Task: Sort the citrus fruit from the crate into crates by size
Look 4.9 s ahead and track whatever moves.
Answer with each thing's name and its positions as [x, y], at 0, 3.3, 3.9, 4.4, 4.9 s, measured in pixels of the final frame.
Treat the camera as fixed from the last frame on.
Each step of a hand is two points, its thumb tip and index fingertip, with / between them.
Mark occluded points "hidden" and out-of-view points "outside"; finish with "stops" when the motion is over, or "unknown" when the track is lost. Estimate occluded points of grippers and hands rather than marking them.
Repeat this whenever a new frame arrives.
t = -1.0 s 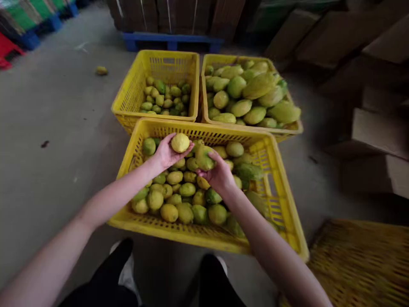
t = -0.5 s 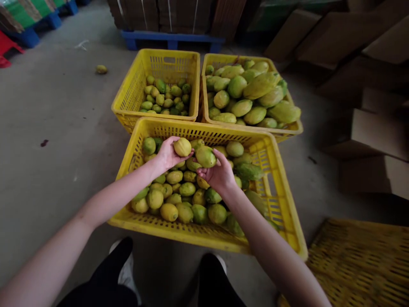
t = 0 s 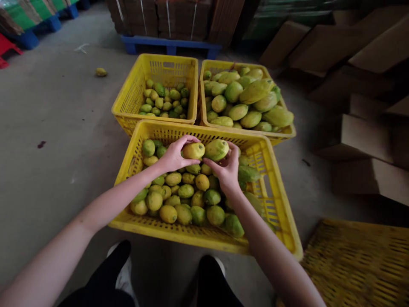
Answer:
ridged yellow lemon: hidden [196, 148] [195, 148] [196, 153] [146, 174]
left hand: [200, 164]/[199, 144] [159, 153]/[161, 154] [156, 149]/[158, 146] [180, 147]/[190, 154] [143, 161]/[152, 164]
right hand: [203, 158]/[222, 145] [304, 65]/[291, 68] [189, 148]/[195, 143] [183, 153]/[197, 161] [179, 173]/[179, 165]

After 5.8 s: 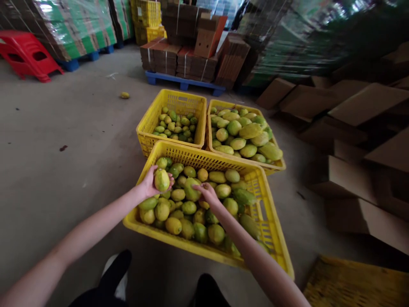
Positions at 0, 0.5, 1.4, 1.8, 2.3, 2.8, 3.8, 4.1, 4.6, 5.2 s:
ridged yellow lemon: [162, 180] [198, 169] [202, 172] [203, 172] [200, 172] [198, 170] [198, 172] [190, 173] [190, 180] [194, 187]
large green citrus: [192, 189] [227, 172] [221, 173] [221, 173] [218, 183] [216, 182] [213, 180] [212, 185] [213, 181] [215, 182]
left hand: [160, 165]/[170, 169] [205, 176]/[199, 161] [200, 174]/[207, 165] [203, 179]/[208, 166] [200, 159]/[204, 171] [196, 157]/[204, 171] [202, 166]/[201, 166] [194, 163]/[196, 169] [192, 162]/[200, 166] [193, 176]/[199, 182]
right hand: [194, 182]/[200, 185] [227, 177]/[224, 169] [212, 180]/[229, 169] [212, 180]/[226, 169] [225, 172]/[216, 176] [223, 172]/[216, 178] [220, 175]/[215, 174] [217, 175]/[209, 175] [224, 172]/[209, 174] [222, 176]/[215, 176]

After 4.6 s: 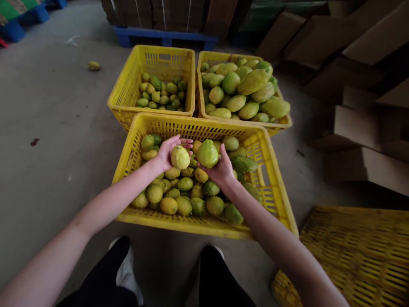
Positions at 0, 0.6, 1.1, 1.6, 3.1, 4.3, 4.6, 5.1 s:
ridged yellow lemon: [180, 157] [187, 164] [181, 154] [178, 150] [177, 152] [170, 146] [173, 145] [177, 147]
large green citrus: [208, 154] [210, 155] [213, 155] [209, 154] [202, 167] [203, 162] [203, 159] [209, 157]
left hand: [180, 136]/[191, 139] [184, 152]/[193, 158] [178, 140]/[181, 144] [174, 138]/[180, 139] [176, 140]/[182, 140] [166, 138]/[173, 134] [170, 139]/[176, 138] [172, 140]/[182, 142]
right hand: [219, 142]/[203, 147] [218, 147]/[210, 148] [222, 146]/[212, 146] [217, 148]/[211, 145] [204, 156]/[198, 153] [208, 155]/[199, 154] [209, 153]/[202, 152] [214, 153]/[203, 152]

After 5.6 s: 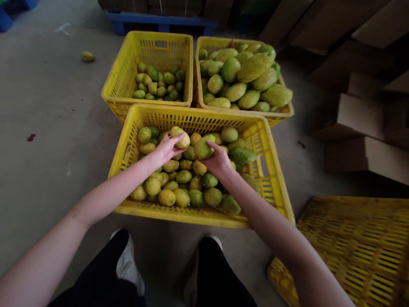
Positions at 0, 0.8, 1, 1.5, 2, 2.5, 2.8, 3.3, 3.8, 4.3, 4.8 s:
ridged yellow lemon: [180, 138] [188, 133] [186, 138] [178, 146] [178, 152] [180, 146] [177, 145] [179, 145] [177, 144] stops
large green citrus: [204, 148] [207, 142] [205, 146] [197, 155] [200, 156] [207, 155] [202, 161] [205, 159] [203, 151] [201, 154] [208, 156]
left hand: [184, 133]/[179, 130] [187, 133]/[184, 119] [184, 130]/[189, 126] [176, 131]/[185, 132] [175, 138]/[184, 138] [175, 133]/[184, 137] [170, 134]/[181, 135] [176, 137]/[187, 139] [176, 131]/[181, 136] [170, 135]/[178, 135] [171, 135]/[175, 135]
right hand: [206, 140]/[206, 140] [207, 141]/[214, 133] [207, 141]/[209, 139] [202, 141]/[196, 140] [205, 141]/[199, 142] [211, 143]/[207, 143] [206, 145]/[196, 145] [208, 146]/[203, 145] [208, 139]/[195, 142] [205, 141]/[195, 143] [213, 148]/[208, 146]

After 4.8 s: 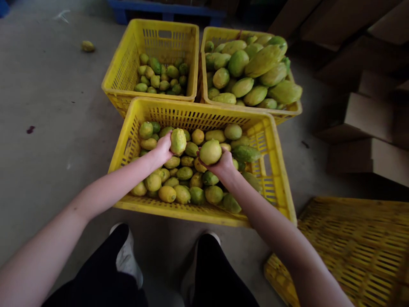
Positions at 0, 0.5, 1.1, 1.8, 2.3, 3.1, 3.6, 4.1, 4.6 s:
ridged yellow lemon: [178, 142] [175, 139] [177, 142] [181, 140] [180, 143] [182, 140] [177, 123] [162, 75] [162, 75]
large green citrus: [210, 153] [210, 152] [211, 151] [216, 153] [218, 155] [210, 145] [210, 146] [215, 142] [240, 58]
left hand: [173, 131]/[178, 130] [169, 133]/[179, 132] [168, 133]/[174, 129] [182, 122]/[187, 127] [183, 125]/[189, 139] [181, 130]/[191, 142] [187, 110]/[185, 124] [169, 140]/[170, 143] [172, 142]/[172, 146]
right hand: [216, 145]/[210, 143] [215, 146]/[211, 143] [217, 145]/[213, 143] [220, 132]/[212, 136] [218, 133]/[212, 143] [217, 138]/[209, 140] [214, 138]/[210, 141] [207, 137]/[215, 136] [223, 100]/[218, 77]

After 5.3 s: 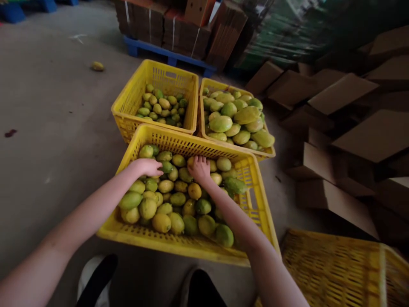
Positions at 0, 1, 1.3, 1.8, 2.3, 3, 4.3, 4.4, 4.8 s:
bright yellow lemon: [192, 162] [178, 157] [172, 149] [171, 146] [167, 144] [172, 172] [167, 156] [167, 157] [170, 159]
elongated yellow-green citrus: hidden hidden [185, 174] [190, 164] [200, 166] [189, 184] [190, 174] [191, 174] [191, 171]
right hand: [188, 167]/[191, 161] [193, 153]/[184, 166] [184, 179]/[189, 170] [189, 165]/[190, 162] [203, 161]/[202, 158] [191, 170]/[185, 175] [193, 163]/[184, 169] [195, 164]/[186, 169] [198, 163]/[191, 163]

